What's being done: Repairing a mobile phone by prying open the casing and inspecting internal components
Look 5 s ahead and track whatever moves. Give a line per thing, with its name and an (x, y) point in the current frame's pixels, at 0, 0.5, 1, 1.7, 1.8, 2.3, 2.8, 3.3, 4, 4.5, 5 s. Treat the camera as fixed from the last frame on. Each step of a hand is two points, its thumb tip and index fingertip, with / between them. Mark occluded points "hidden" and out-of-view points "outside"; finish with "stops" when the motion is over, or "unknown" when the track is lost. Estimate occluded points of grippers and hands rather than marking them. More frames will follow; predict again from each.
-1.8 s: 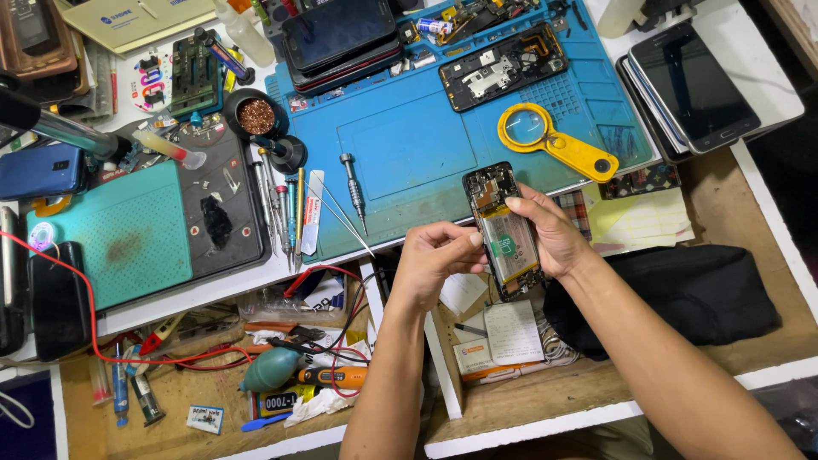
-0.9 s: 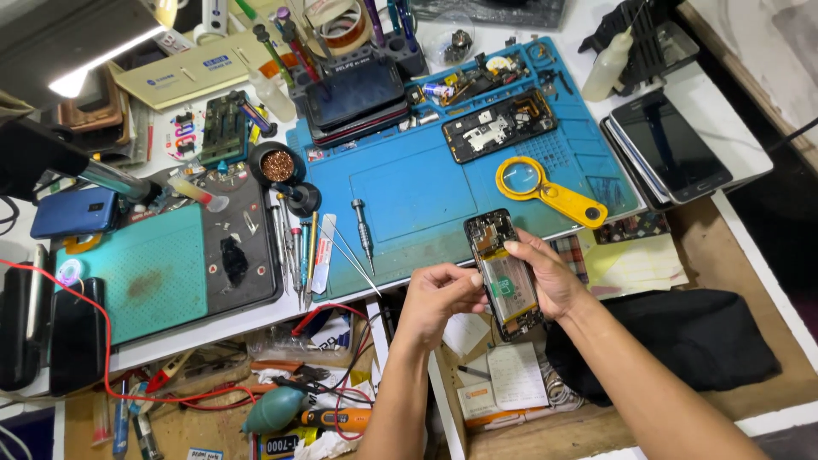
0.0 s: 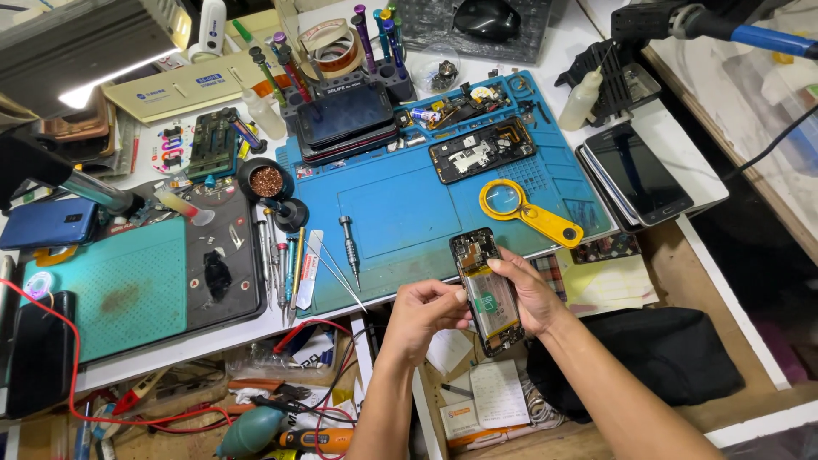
opened smartphone with exposed battery: (487, 291) (487, 291) (487, 293) (482, 271) (482, 265) (468, 260) (428, 241) (416, 235) (488, 244) (460, 276) (395, 273)
left hand: (465, 295)/(464, 294) (465, 295)/(464, 294) (466, 295)/(465, 294) (458, 288)/(439, 246) (481, 306)/(431, 240) (489, 307)/(418, 237) (450, 274)/(382, 220) (438, 266)/(374, 221) (505, 293)/(440, 227) (413, 257)/(476, 241) (357, 261)/(405, 237)
right hand: (492, 267)/(481, 252) (494, 267)/(483, 251) (494, 266)/(483, 252) (502, 253)/(487, 237) (513, 254)/(490, 226) (520, 274)/(472, 233) (503, 259)/(490, 238) (504, 257)/(493, 240) (491, 256)/(477, 260) (473, 268)/(450, 277) (505, 259)/(489, 244)

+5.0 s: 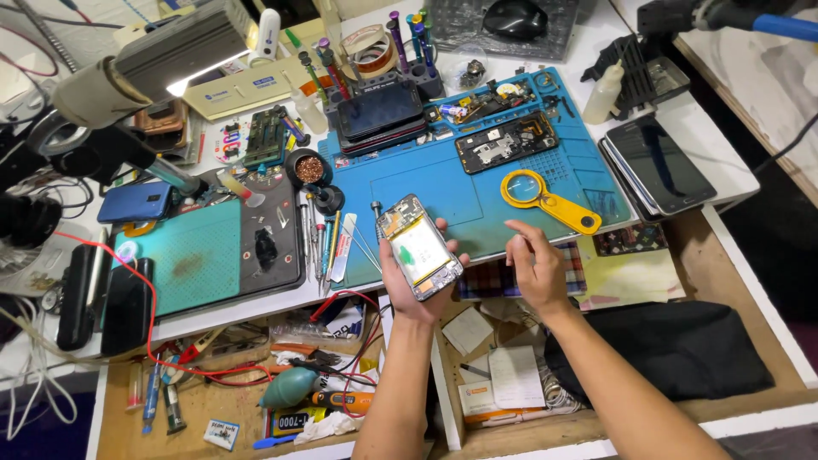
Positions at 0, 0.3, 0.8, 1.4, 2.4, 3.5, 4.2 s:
opened smartphone with exposed battery: (419, 248) (428, 245) (433, 244) (431, 244) (431, 245) (448, 246) (472, 249)
left hand: (386, 237)/(429, 216) (396, 235)/(441, 218) (402, 235)/(439, 215) (399, 238)/(435, 216) (396, 238)/(435, 217) (464, 254)/(459, 231) (472, 258)/(463, 233)
right hand: (520, 238)/(507, 225) (511, 244)/(496, 240) (516, 242)/(498, 237) (509, 171)/(500, 157) (499, 154)/(497, 140) (497, 254)/(484, 227) (484, 260)/(484, 234)

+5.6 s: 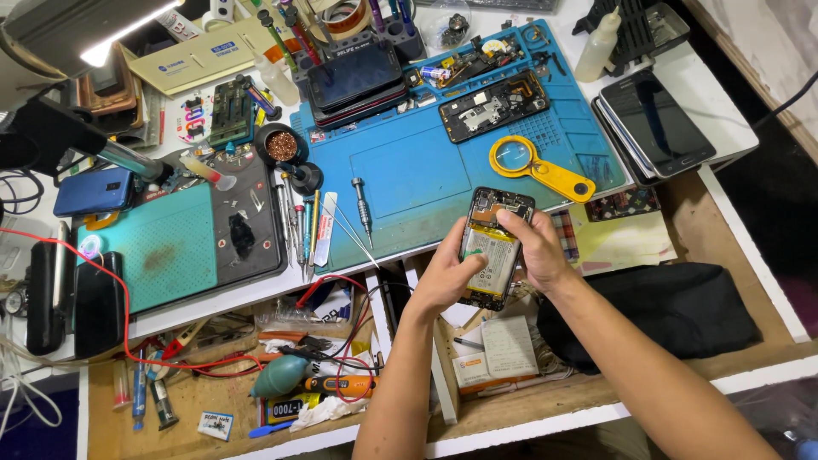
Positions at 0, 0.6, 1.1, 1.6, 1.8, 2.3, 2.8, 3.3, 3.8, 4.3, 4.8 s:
opened smartphone with exposed battery: (492, 249) (466, 236) (440, 187) (500, 66) (519, 78) (517, 96) (517, 101) (514, 99) stops
left hand: (484, 260)/(493, 218) (428, 217)/(492, 207) (416, 165)/(451, 150) (508, 97)/(487, 64) (515, 116)/(509, 70) (513, 134)/(513, 93) (511, 134)/(515, 95) (505, 133)/(510, 86) (473, 145)/(477, 82) (485, 139)/(495, 68) (483, 139)/(492, 66)
right hand: (497, 215)/(490, 217) (536, 193)/(512, 196) (529, 199)/(507, 202) stops

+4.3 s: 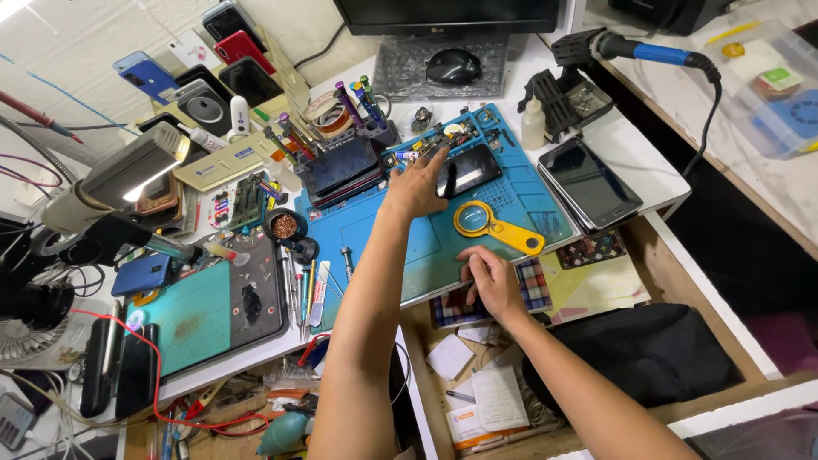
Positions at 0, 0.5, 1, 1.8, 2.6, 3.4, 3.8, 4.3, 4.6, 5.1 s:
dark blue smartphone with black screen: (340, 166) (340, 166) (340, 166) (340, 166) (340, 166) (348, 160) (342, 161) (342, 159) (341, 161) (376, 218)
left hand: (445, 203)/(445, 147) (442, 204)/(442, 146) (444, 203)/(443, 149) (427, 197)/(429, 176) (380, 287)/(389, 286) (342, 191)/(345, 138) (344, 190)/(341, 138) (344, 188)/(339, 133) (338, 193)/(337, 125) (372, 244)/(384, 184)

